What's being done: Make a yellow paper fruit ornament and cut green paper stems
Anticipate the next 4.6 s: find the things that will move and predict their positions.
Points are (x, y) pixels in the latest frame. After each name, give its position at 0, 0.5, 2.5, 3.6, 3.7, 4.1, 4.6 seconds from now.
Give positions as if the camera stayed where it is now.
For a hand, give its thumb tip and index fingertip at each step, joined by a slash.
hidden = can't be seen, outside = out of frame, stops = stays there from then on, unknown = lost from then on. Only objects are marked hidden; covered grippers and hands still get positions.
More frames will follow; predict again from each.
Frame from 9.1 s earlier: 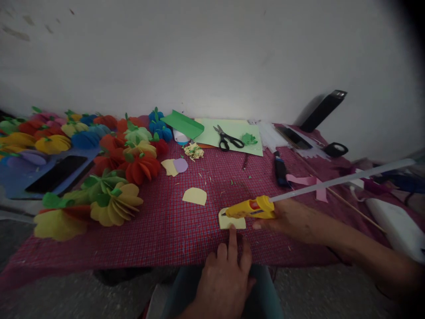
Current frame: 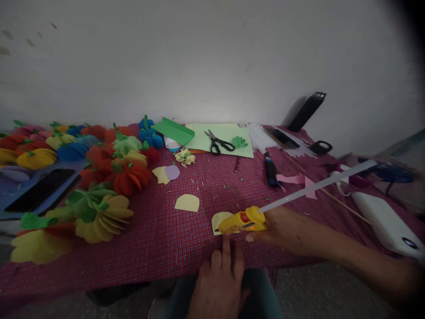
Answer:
yellow hot glue gun: (245, 221) (247, 221) (256, 186) stops
rounded yellow paper cutout: (187, 203) (187, 203) (193, 193) (235, 213) (231, 219) (229, 221) (228, 222)
left hand: (245, 288)/(239, 244) (245, 288)/(238, 244) (181, 197)/(188, 195) (209, 205)/(205, 192) (213, 212)/(207, 192) (215, 221)/(209, 193) (215, 224)/(210, 192)
right hand: (249, 236)/(248, 230) (250, 237)/(247, 228) (241, 202)/(237, 196) (235, 209)/(236, 212) (233, 212)/(233, 215) (230, 215)/(231, 218) (229, 216)/(229, 218)

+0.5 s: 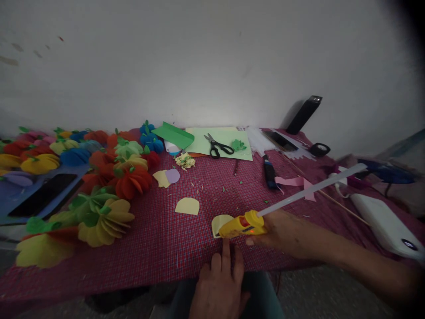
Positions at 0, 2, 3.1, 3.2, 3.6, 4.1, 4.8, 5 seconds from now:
yellow hot glue gun: (246, 224) (255, 189) stops
rounded yellow paper cutout: (187, 206) (192, 197) (234, 216) (230, 222) (228, 225) stops
left hand: (246, 292)/(238, 248) (182, 201)/(188, 198) (209, 208)/(204, 195) (213, 215)/(206, 195) (215, 224)/(209, 196) stops
right hand: (249, 240)/(247, 231) (240, 205)/(236, 199) (235, 212)/(235, 215) (232, 215)/(233, 218) (230, 218)/(231, 221) (229, 219)/(229, 221) (232, 220)/(231, 220) (233, 219)/(232, 213)

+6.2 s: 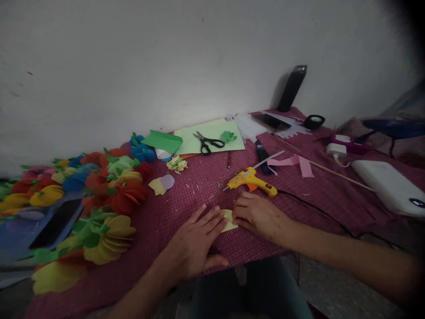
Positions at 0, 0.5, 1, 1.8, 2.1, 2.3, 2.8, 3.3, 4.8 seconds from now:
left hand: (230, 267)/(231, 222) (229, 280)/(233, 226) (218, 268)/(216, 222) (240, 281)/(231, 221) (240, 280)/(229, 221) (240, 280)/(229, 221) (237, 288)/(232, 229) (221, 265)/(216, 221) (245, 285)/(232, 231)
right hand: (234, 220)/(236, 223) (244, 236)/(235, 230) (243, 233)/(227, 223) (254, 226)/(230, 215) (247, 226)/(226, 219) (243, 228)/(223, 222) (249, 239)/(227, 230) (253, 231)/(229, 224) (249, 242)/(224, 234)

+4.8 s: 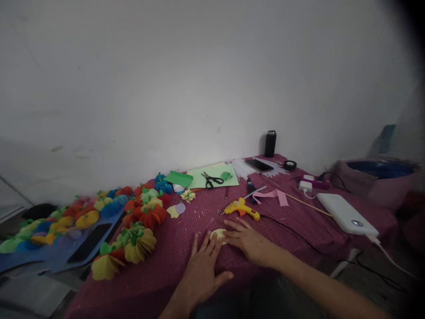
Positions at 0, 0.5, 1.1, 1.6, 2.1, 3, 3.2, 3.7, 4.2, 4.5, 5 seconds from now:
left hand: (232, 275)/(225, 238) (231, 267)/(223, 233) (230, 267)/(222, 234) (232, 265)/(224, 232) (229, 275)/(223, 238) (227, 270)/(220, 235) (230, 262)/(222, 229) (226, 264)/(218, 229) (229, 269)/(220, 233) (230, 273)/(223, 235) (231, 278)/(224, 239)
right hand: (237, 248)/(219, 240) (235, 243)/(219, 235) (233, 244)/(217, 236) (235, 244)/(218, 235) (235, 248)/(219, 242) (238, 247)/(221, 238) (233, 239)/(218, 231) (229, 238)/(214, 231) (234, 239)/(217, 231) (238, 246)/(220, 238) (236, 248)/(219, 242)

